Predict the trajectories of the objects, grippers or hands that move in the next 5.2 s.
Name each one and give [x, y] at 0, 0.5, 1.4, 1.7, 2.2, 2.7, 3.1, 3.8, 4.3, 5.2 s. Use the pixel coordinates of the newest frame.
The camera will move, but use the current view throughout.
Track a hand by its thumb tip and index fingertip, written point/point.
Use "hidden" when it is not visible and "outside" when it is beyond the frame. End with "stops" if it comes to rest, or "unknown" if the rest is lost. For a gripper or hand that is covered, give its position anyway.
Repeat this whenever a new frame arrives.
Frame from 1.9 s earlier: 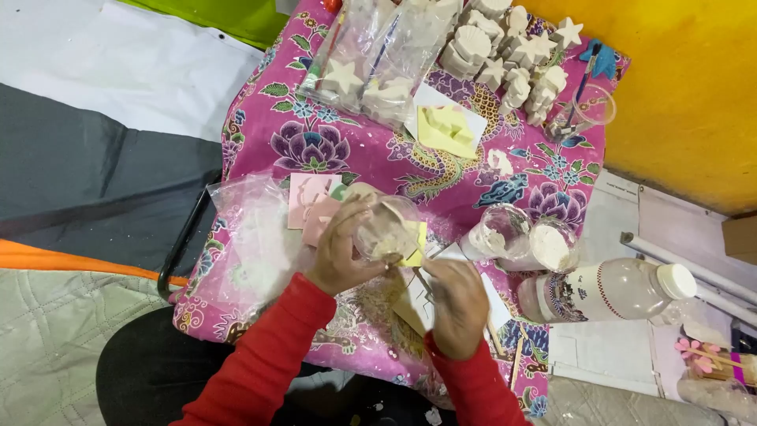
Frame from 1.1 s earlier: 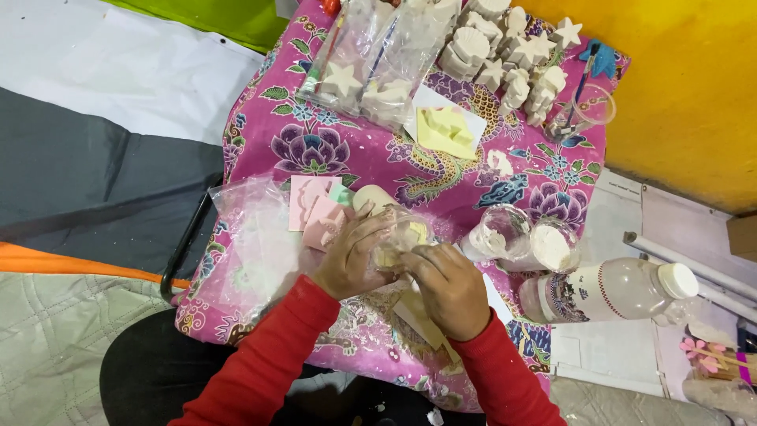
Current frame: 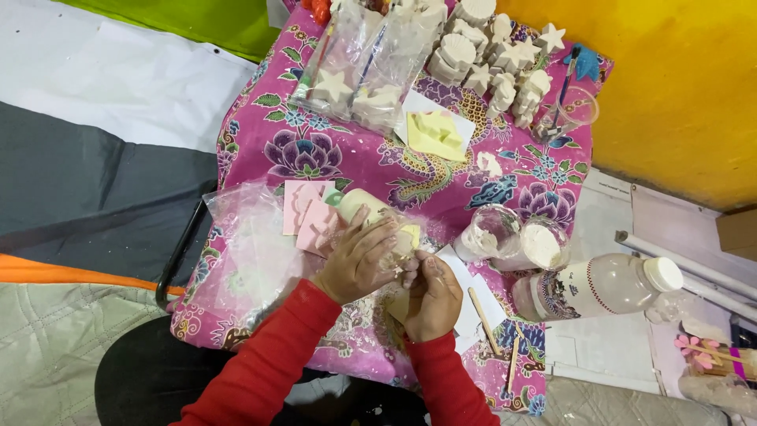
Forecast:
clear plastic cup of plaster mix: [376, 225] [363, 218] [355, 214] [358, 215] [378, 230] [382, 231] [378, 226] [378, 228] [366, 217] [375, 228]
plaster-coated spoon: hidden [444, 247] [418, 258] [443, 252] hidden hidden hidden [427, 246] [423, 256] [443, 257]
left hand: [402, 267]/[396, 238] [382, 240]/[346, 204] [372, 238]/[331, 202] [373, 242]/[335, 204] [392, 261]/[367, 225] [395, 261]/[371, 226] [401, 270]/[394, 239] [400, 264]/[384, 228] [377, 246]/[343, 206] [386, 256]/[360, 217]
right hand: [431, 260]/[420, 253] [495, 276]/[485, 267] [434, 291]/[428, 279] [482, 283]/[473, 276] [383, 262]/[378, 260] [393, 265]/[391, 268] [420, 246]/[409, 247] [466, 260]/[454, 252] [446, 284]/[441, 278] [480, 309]/[468, 299]

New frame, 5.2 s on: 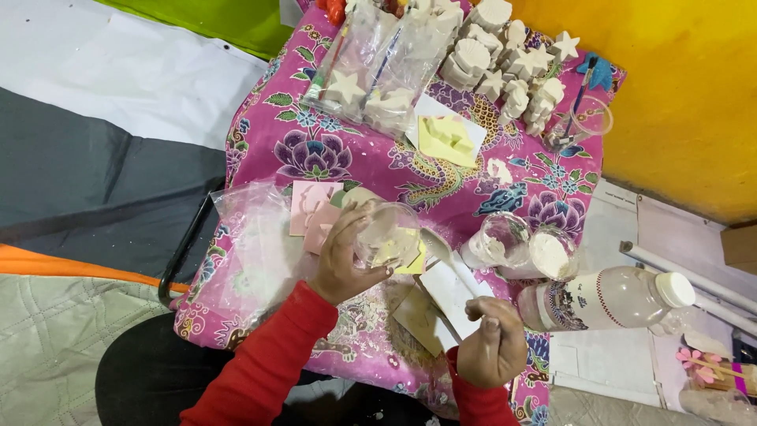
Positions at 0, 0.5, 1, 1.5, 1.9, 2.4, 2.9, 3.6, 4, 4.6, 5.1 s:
plaster-coated spoon: [451, 263] [400, 252] hidden hidden hidden [448, 257] [427, 263] hidden hidden hidden hidden
left hand: [392, 260]/[368, 221] [404, 263]/[382, 226] [403, 262]/[382, 228] [403, 266]/[403, 244] [408, 273]/[401, 241] [384, 248]/[353, 206] [387, 250]/[353, 206] [406, 269]/[379, 224] [406, 271]/[377, 226] [403, 268]/[387, 241] [409, 283]/[408, 246]
right hand: [487, 316]/[475, 306] [411, 265]/[406, 262] [401, 272]/[397, 268] [406, 267]/[396, 268] [453, 257]/[441, 253] [495, 284]/[484, 276] [444, 289]/[440, 281] [396, 274]/[393, 272] [407, 277]/[405, 276] [406, 272]/[402, 276] [449, 262]/[434, 258]

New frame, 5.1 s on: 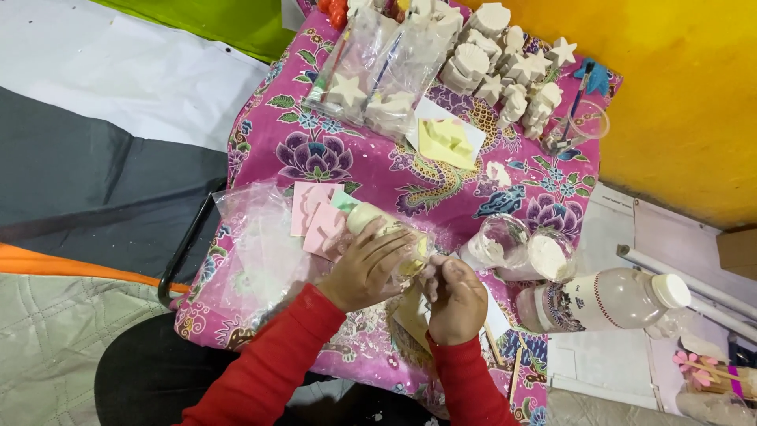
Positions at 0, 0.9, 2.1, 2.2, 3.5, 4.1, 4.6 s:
clear plastic cup of plaster mix: [383, 237] [377, 222] [379, 225] [381, 226] [396, 198] [434, 199] [449, 214]
yellow silicone shell mold: [406, 249] [406, 249] [406, 249] [406, 249] [396, 249] [396, 257] [391, 259]
left hand: [410, 282]/[409, 245] [387, 252]/[346, 208] [393, 256]/[346, 209] [391, 258]/[348, 207] [413, 231]/[353, 164] [450, 232]/[403, 166] [461, 239]/[425, 181]
right hand: [449, 262]/[434, 257] [470, 289]/[462, 283] [467, 306]/[461, 296] [490, 318]/[479, 308] [420, 266]/[425, 251] [415, 273]/[418, 260] [413, 273]/[417, 262]

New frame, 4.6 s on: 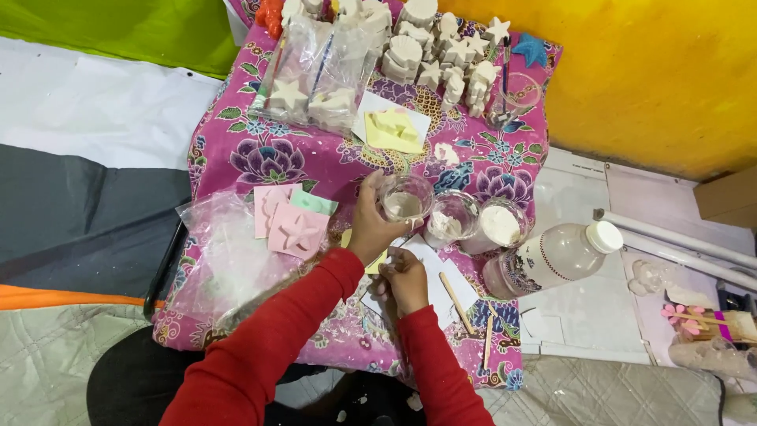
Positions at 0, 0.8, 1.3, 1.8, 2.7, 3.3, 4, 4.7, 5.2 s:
white paper card: [450, 291] [450, 291] [450, 291] [450, 291] [450, 291] [443, 279] [445, 262] [424, 289] [389, 342]
left hand: [420, 223]/[380, 171] [358, 253]/[349, 219] [338, 269]/[337, 249] [346, 267]/[336, 253] [339, 267]/[334, 248] [338, 273]/[327, 258] [337, 276]/[334, 256] [385, 282]/[387, 267] [307, 213]/[303, 202]
right hand: [384, 262]/[389, 252] [389, 265]/[394, 249] [385, 275]/[404, 256] [409, 273]/[423, 249] [398, 253]/[403, 238] [440, 270]/[441, 260] [480, 284]/[481, 272] [448, 310]/[450, 299] [435, 342]/[420, 322]

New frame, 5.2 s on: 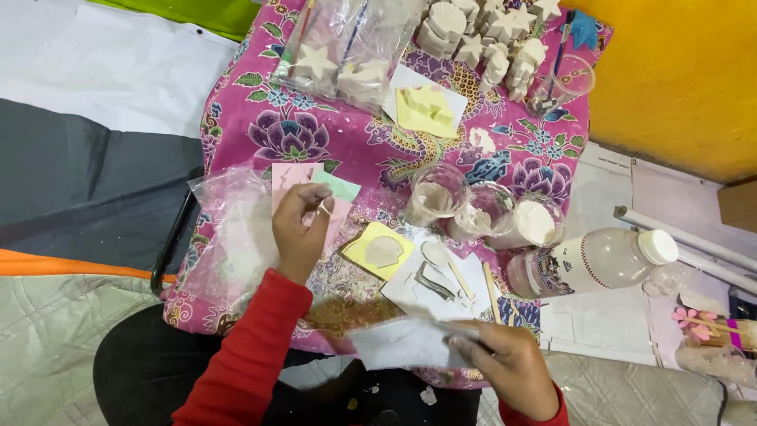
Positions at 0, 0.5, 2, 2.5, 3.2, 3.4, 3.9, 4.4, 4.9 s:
white paper card: [410, 343] [450, 287] [434, 299] stops
left hand: [331, 201]/[327, 190] [340, 223]/[344, 203] [344, 264]/[341, 254] [355, 256]/[348, 248] [356, 250]/[351, 235] [352, 258]/[349, 245] [351, 274]/[340, 270] [360, 237]/[355, 227] [363, 239]/[365, 227]
right hand: [461, 348]/[447, 326] [470, 306]/[474, 295] [408, 247]/[399, 237] [415, 247]/[410, 239] [412, 253]/[410, 241] [410, 248]/[408, 235] [412, 250]/[413, 228] [416, 267]/[418, 252] [410, 269]/[414, 246]

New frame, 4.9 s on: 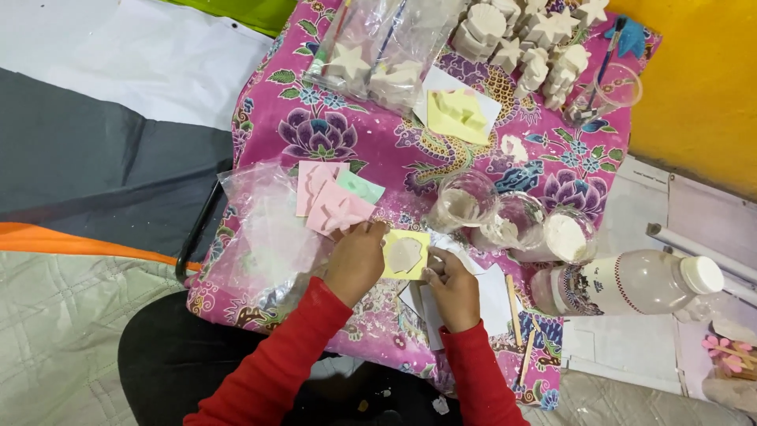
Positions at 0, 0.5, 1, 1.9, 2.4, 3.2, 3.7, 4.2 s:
left hand: [380, 241]/[382, 230] [374, 252]/[373, 240] [373, 249]/[368, 242] [373, 248]/[367, 244] [373, 261]/[370, 242] [378, 253]/[372, 247] [375, 250]/[376, 235] [376, 253]/[378, 235]
right hand: [425, 274]/[430, 251] [428, 261]/[428, 238] [426, 253]/[426, 233] [422, 280]/[431, 251] [432, 251]/[434, 237] [434, 264]/[433, 254] stops

